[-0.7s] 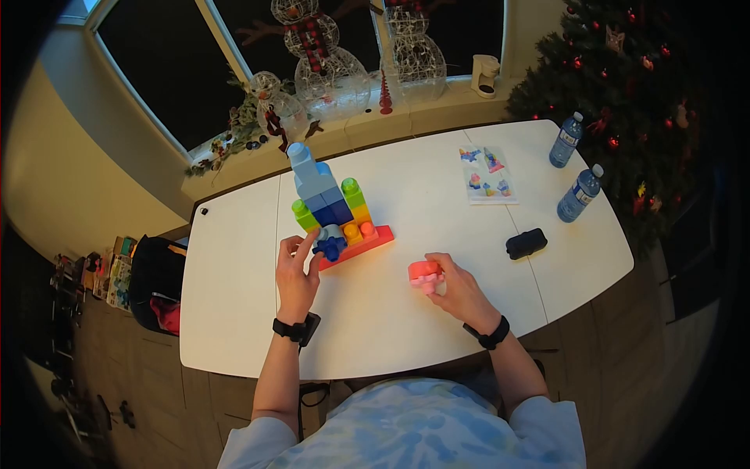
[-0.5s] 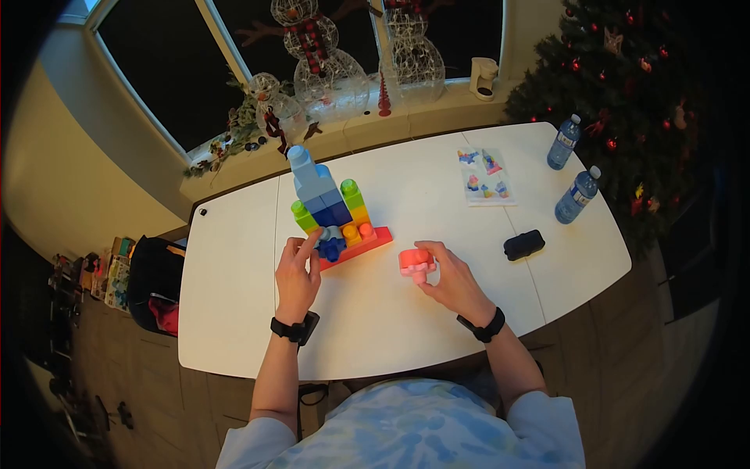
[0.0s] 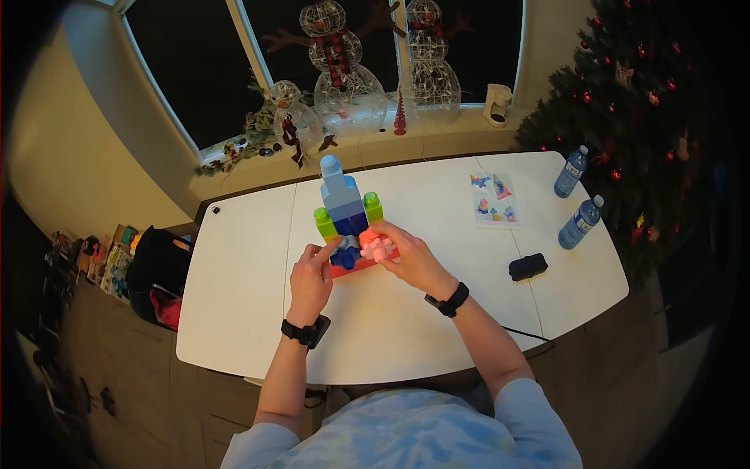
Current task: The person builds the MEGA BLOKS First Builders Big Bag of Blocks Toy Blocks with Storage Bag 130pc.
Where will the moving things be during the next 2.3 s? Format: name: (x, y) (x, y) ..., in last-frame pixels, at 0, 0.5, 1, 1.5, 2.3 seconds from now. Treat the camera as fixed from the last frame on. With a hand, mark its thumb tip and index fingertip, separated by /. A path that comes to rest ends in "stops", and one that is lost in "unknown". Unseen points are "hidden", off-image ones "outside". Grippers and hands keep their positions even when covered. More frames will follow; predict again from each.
pink and coral flower block piece: (375, 244) (367, 243) (369, 243) (372, 243) (378, 217)
multicolored block tower with red base: (350, 223) (350, 223) (350, 223) (350, 223) (357, 200)
left hand: (323, 259)/(339, 235) (322, 263)/(338, 236) (322, 264)/(339, 235) (323, 261)/(336, 237) (364, 271)/(335, 238)
right hand: (378, 255)/(375, 222) (378, 248)/(371, 228) (380, 246)/(367, 227) (396, 242)/(384, 221) (406, 247)/(397, 223)

